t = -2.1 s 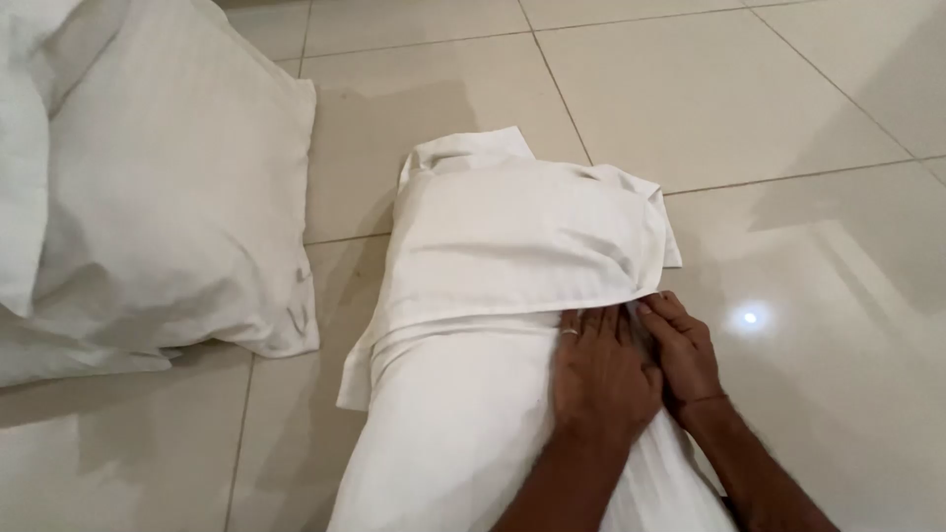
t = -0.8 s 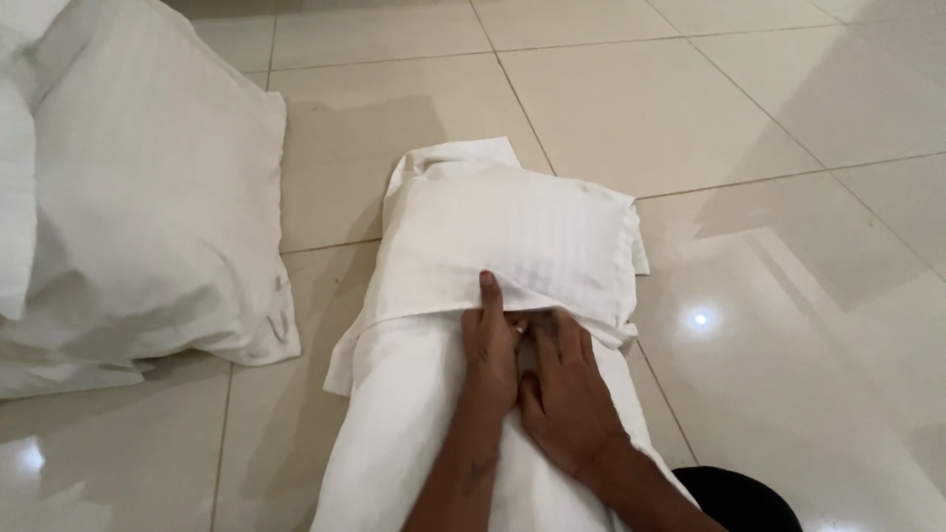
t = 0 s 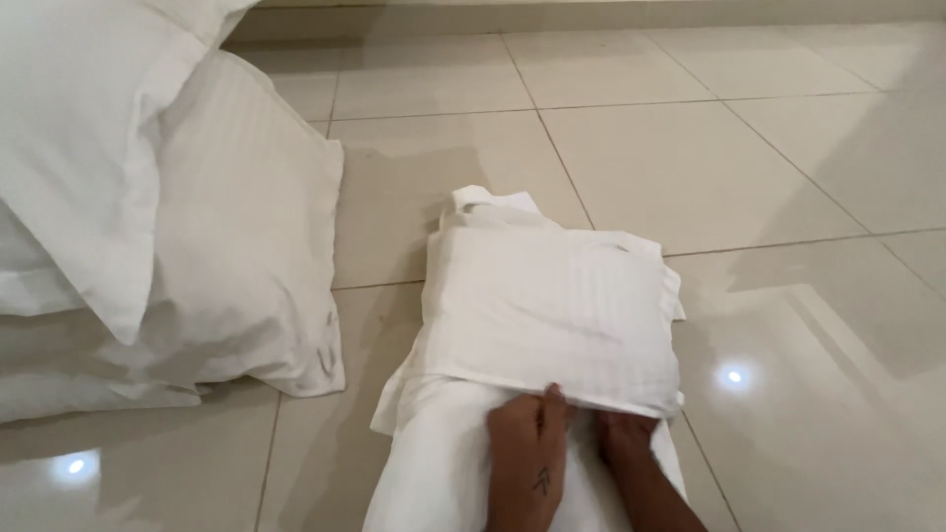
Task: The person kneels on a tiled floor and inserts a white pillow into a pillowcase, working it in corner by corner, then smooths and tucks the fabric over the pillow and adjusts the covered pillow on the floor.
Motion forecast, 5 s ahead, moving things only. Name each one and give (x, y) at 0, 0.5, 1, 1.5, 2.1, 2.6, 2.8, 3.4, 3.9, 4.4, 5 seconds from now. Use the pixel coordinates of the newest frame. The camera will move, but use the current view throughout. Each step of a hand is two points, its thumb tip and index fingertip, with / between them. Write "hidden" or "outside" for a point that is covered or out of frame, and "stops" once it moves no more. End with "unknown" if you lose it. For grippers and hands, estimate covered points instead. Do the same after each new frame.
white pillow: (458, 451) (517, 404) (503, 363) (494, 372) (533, 374) (452, 392) (482, 379) (503, 385) (569, 389) (498, 372) (488, 385)
white striped pillowcase: (544, 307) (529, 283) (506, 188) (503, 249) (495, 256) (482, 253) (485, 254) (497, 262) (512, 255) (509, 259) (520, 271)
left hand: (560, 384)/(554, 449) (460, 310)/(437, 317) (445, 274)/(437, 281) (438, 328)/(396, 293) (399, 346)/(400, 321) (382, 364)/(387, 330) (383, 357)/(389, 328) (392, 359)/(403, 341) (577, 334)/(590, 308) (587, 336)/(601, 322) (598, 357)/(611, 337)
right hand: (582, 390)/(596, 369) (624, 329)/(621, 331) (630, 306)/(627, 302) (539, 315)/(552, 311) (425, 359)/(432, 348) (476, 357)/(492, 339) (525, 333)/(547, 319) (596, 330)/(620, 334) (599, 355)/(605, 343) (587, 374)/(606, 332) (586, 383)/(588, 378)

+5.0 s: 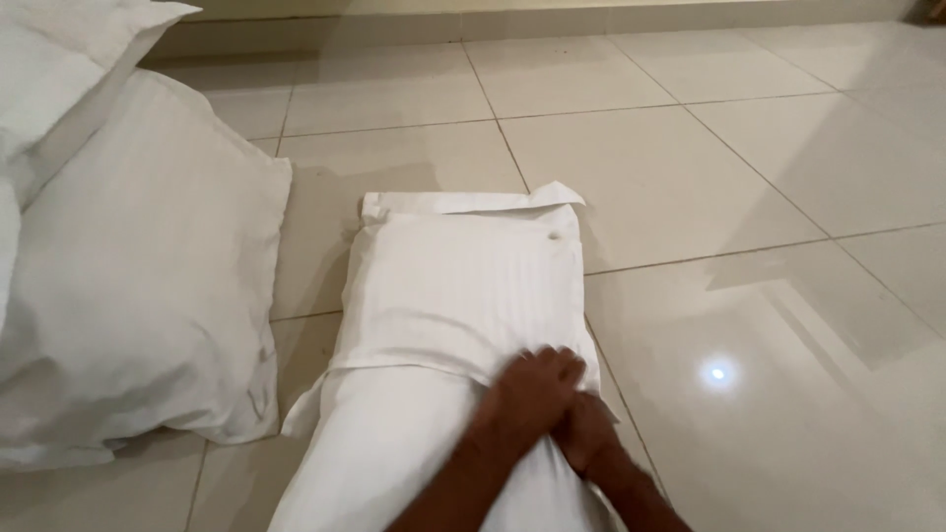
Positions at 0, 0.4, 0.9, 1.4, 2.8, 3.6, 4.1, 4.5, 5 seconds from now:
white pillow: (436, 421) (504, 444) (388, 457) (415, 436) (478, 408) (475, 439) (420, 430) (440, 432) (433, 426)
white striped pillowcase: (470, 293) (461, 283) (456, 302) (448, 288) (418, 271) (402, 295) (413, 277) (423, 289) (465, 276)
left hand: (552, 390)/(565, 367) (512, 355)/(496, 355) (504, 423)/(511, 421) (334, 377)/(339, 362) (360, 378)/(362, 356) (311, 462)/(298, 468) outside/(537, 485) (588, 447)/(551, 378) (553, 426)/(543, 406)
right hand: (546, 411)/(549, 404) (566, 400)/(559, 372) (487, 431)/(499, 414) (453, 399)/(470, 365) (318, 450)/(322, 399) (343, 432)/(346, 419) (592, 358)/(593, 349) (567, 356)/(543, 371) (594, 395)/(579, 403)

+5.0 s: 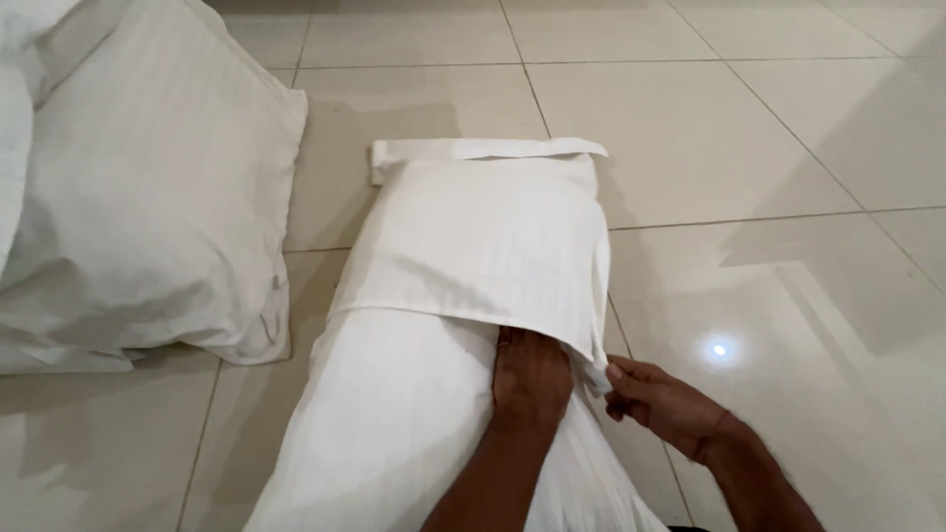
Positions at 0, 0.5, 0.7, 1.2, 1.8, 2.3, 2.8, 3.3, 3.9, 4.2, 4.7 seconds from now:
white pillow: (443, 384) (424, 387) (480, 417) (445, 424) (436, 417) (417, 391) (482, 390) (499, 392) (471, 393) (423, 381) (450, 385)
white striped pillowcase: (485, 239) (499, 241) (501, 240) (497, 241) (462, 253) (455, 243) (461, 246) (455, 242) (453, 238) (461, 232) (467, 232)
left hand: (562, 394)/(553, 375) (509, 289)/(546, 294) (505, 279)/(517, 290) (418, 282)/(449, 290) (386, 340)/(410, 388) (357, 352)/(345, 318) (364, 322)/(365, 303) (367, 344)/(369, 320) (359, 370)/(348, 317) (530, 377)/(532, 320) (584, 362)/(540, 304)
right hand: (608, 366)/(591, 373) (531, 374)/(534, 363) (521, 387)/(525, 349) (459, 362)/(460, 323) (469, 372)/(473, 340) (449, 372)/(441, 317) (361, 414)/(347, 356) (393, 363)/(406, 323) (572, 326)/(559, 312) (613, 322)/(589, 329) (589, 320)/(578, 332)

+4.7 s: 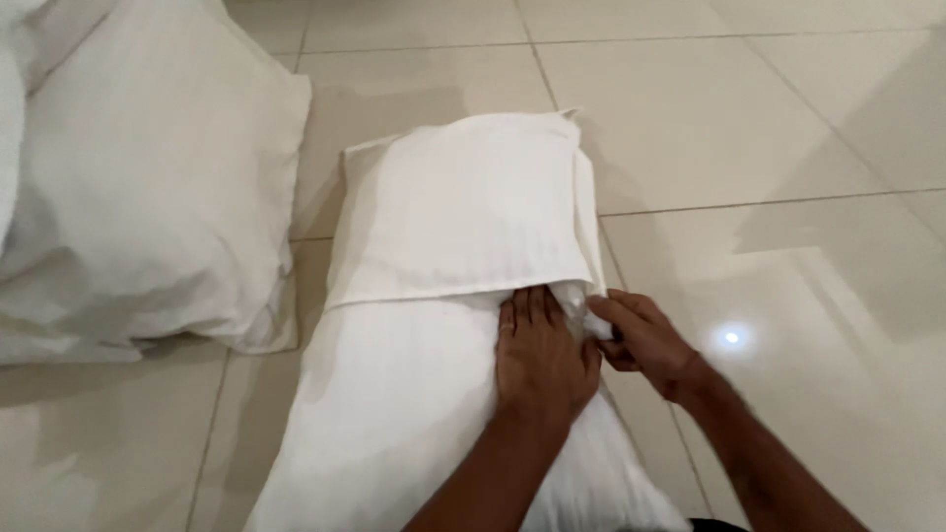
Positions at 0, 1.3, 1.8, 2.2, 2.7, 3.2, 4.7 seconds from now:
white pillow: (451, 369) (433, 387) (530, 378) (543, 382) (537, 366) (519, 359) (486, 369)
white striped pillowcase: (466, 210) (505, 218) (502, 221) (484, 231) (456, 202) (444, 201) (470, 211)
left hand: (591, 343)/(544, 284) (406, 263)/(421, 265) (376, 285)/(385, 284) (381, 332)/(393, 335) (368, 357)/(365, 324) (372, 323)/(393, 309) (633, 385)/(607, 323)
right hand: (596, 300)/(584, 313) (471, 361)/(461, 322) (429, 373)/(404, 304) (448, 348)/(450, 318) (424, 343)/(440, 297) (410, 332)/(426, 316) (623, 288)/(625, 278)

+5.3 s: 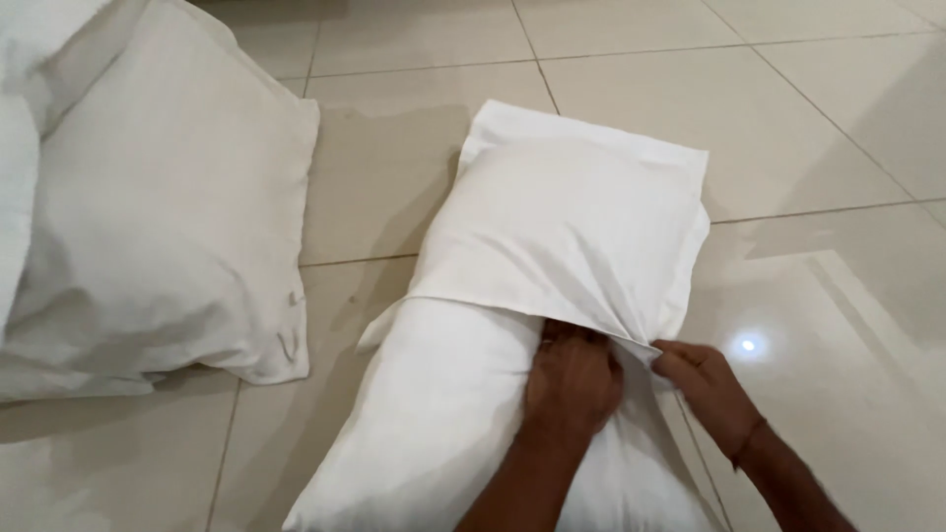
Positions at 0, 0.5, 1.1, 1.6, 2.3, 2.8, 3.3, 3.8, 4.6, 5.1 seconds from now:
white pillow: (480, 377) (440, 384) (493, 388) (486, 387) (556, 432) (486, 423) (488, 416) (550, 386) (521, 399) (512, 400)
white striped pillowcase: (569, 222) (558, 236) (549, 237) (548, 242) (506, 263) (473, 244) (475, 225) (468, 229) (465, 234) (480, 238)
left hand: (618, 367)/(598, 338) (490, 291)/(525, 289) (396, 321)/(377, 308) (429, 314)/(414, 301) (422, 372)/(440, 359) (377, 397)/(374, 378) (418, 367)/(425, 341) (416, 357)/(405, 387) (386, 402)/(368, 370) (685, 518)/(655, 423)
right hand: (661, 356)/(649, 363) (540, 405)/(548, 366) (530, 417)/(532, 348) (525, 417)/(528, 348) (446, 396)/(459, 364) (480, 343)/(496, 327) (478, 363)/(483, 334) (439, 380)/(448, 349) (637, 312)/(644, 312) (645, 301)/(628, 323)

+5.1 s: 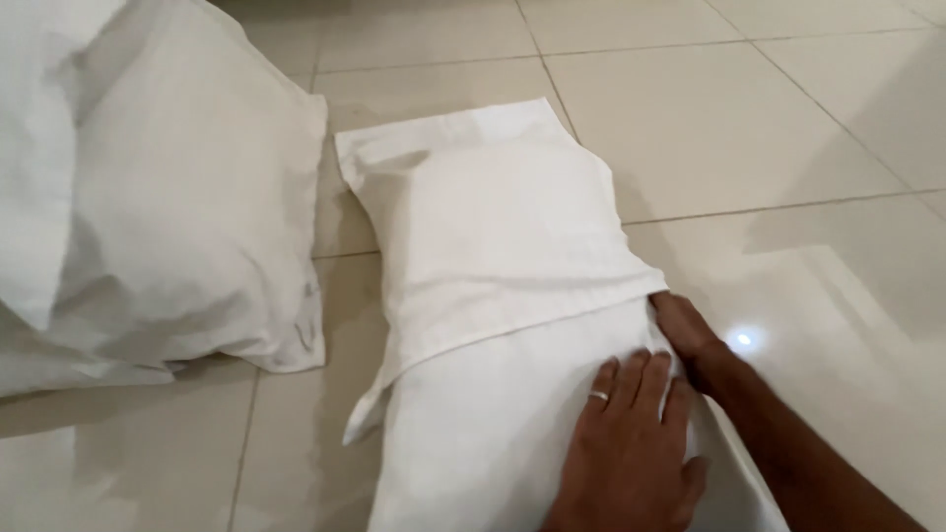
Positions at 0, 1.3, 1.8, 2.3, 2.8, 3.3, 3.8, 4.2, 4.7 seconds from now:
white pillow: (525, 384) (584, 378) (520, 412) (523, 422) (472, 382) (544, 376) (569, 367) (529, 377) (556, 368)
white striped pillowcase: (491, 229) (578, 213) (577, 223) (527, 244) (530, 235) (513, 228) (490, 222) (495, 223) (499, 220)
left hand: (694, 489)/(665, 401) (573, 290)/(587, 297) (485, 271)/(494, 311) (493, 365)/(494, 412) (395, 360)/(386, 328) (410, 332)/(420, 326) (393, 370)/(392, 355) (401, 376)/(395, 356) (520, 354)/(516, 300)
right hand: (652, 289)/(635, 312) (655, 390)/(659, 363) (517, 353)/(507, 317) (508, 350)/(519, 324) (499, 358)/(492, 322) (424, 385)/(434, 330) (434, 369)/(444, 343) (600, 299)/(612, 288) (638, 289)/(635, 312)

